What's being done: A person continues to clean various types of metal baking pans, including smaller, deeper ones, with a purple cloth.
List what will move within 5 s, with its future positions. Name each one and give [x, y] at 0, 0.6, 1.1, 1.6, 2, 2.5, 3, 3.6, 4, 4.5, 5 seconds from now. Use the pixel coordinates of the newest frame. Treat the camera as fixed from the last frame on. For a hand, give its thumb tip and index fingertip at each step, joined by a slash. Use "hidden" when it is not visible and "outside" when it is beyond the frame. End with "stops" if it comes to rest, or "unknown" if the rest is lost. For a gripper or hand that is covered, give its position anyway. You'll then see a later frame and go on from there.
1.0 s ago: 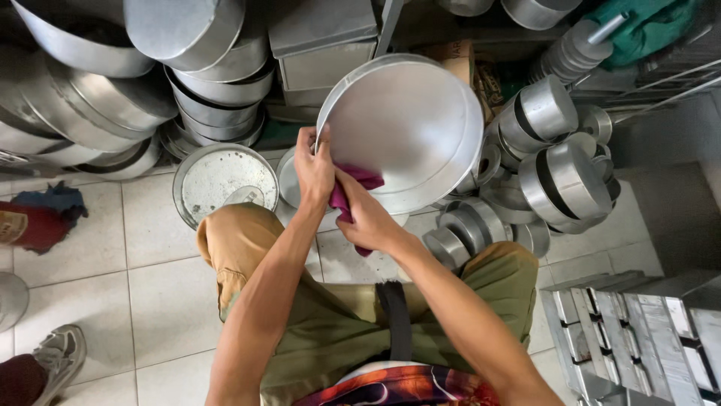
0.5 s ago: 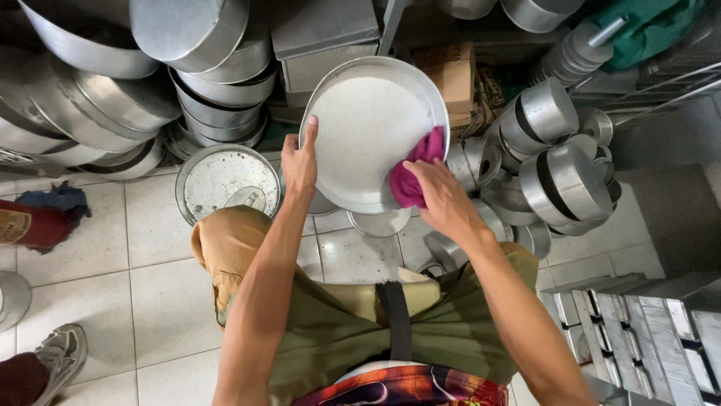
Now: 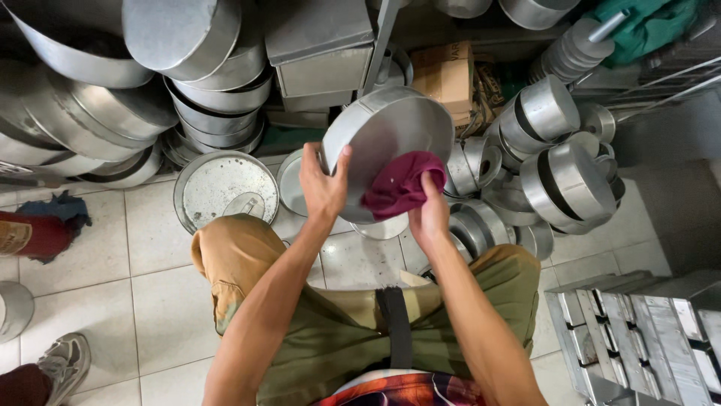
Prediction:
round aluminium cake pan: [389, 149] [398, 146] [367, 151] [358, 147] [365, 139] [354, 166] [374, 180] [355, 161] [337, 154] [376, 169] [377, 174]
purple cloth: [402, 185] [430, 198] [431, 211] [383, 192] [370, 169] [351, 147] [388, 178] [387, 177] [442, 167] [371, 162] [380, 158]
left hand: [351, 156]/[328, 155] [322, 148]/[316, 152] [303, 145]/[320, 155] [340, 147]/[353, 154] [352, 151]/[370, 183] [340, 150]/[350, 181] [373, 161]/[382, 194] [360, 156]/[372, 173] [329, 150]/[336, 152] [352, 166]/[354, 182] [361, 166]/[355, 193]
right hand: [428, 181]/[424, 176] [466, 171]/[453, 162] [479, 195]/[454, 189] [373, 211]/[367, 183] [363, 178]/[362, 151] [356, 167]/[348, 143] [380, 147]/[371, 129] [393, 188]/[393, 178] [459, 173]/[458, 160] [361, 192]/[352, 154] [369, 171]/[371, 141]

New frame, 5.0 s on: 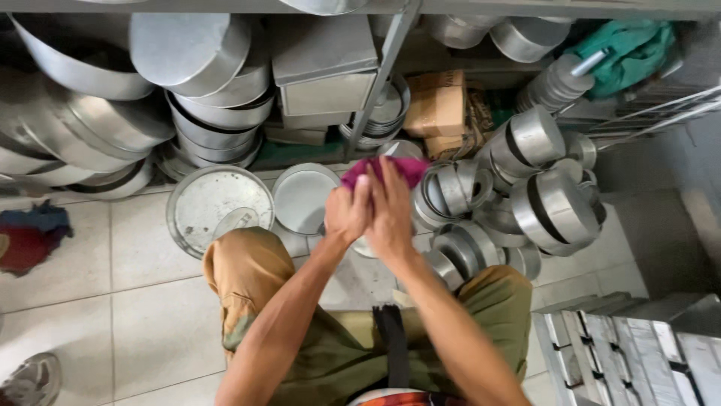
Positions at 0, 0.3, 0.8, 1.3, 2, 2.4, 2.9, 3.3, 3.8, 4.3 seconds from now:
round aluminium cake pan: [381, 192] [386, 190] [377, 197] [399, 189] [380, 183] [392, 187] [397, 184] [400, 182] [396, 168] [376, 166]
purple cloth: [385, 176] [425, 170] [405, 172] [454, 178] [408, 163] [383, 185] [464, 195] [454, 168] [416, 166] [440, 125]
left hand: [366, 183]/[358, 209] [361, 186]/[362, 203] [351, 178]/[362, 192] [359, 186]/[357, 195] [350, 181]/[349, 195] [358, 185]/[355, 195] [326, 172]/[329, 184] [361, 178]/[353, 185] [350, 182]/[346, 184] [326, 159]/[326, 156]
right hand: [374, 189]/[377, 159] [425, 169]/[416, 161] [406, 171]/[402, 152] [443, 172]/[436, 176] [418, 164]/[410, 142] [373, 193]/[372, 160] [459, 161]/[439, 168] [447, 157]/[444, 145] [354, 161]/[359, 158] [375, 111]/[379, 113]

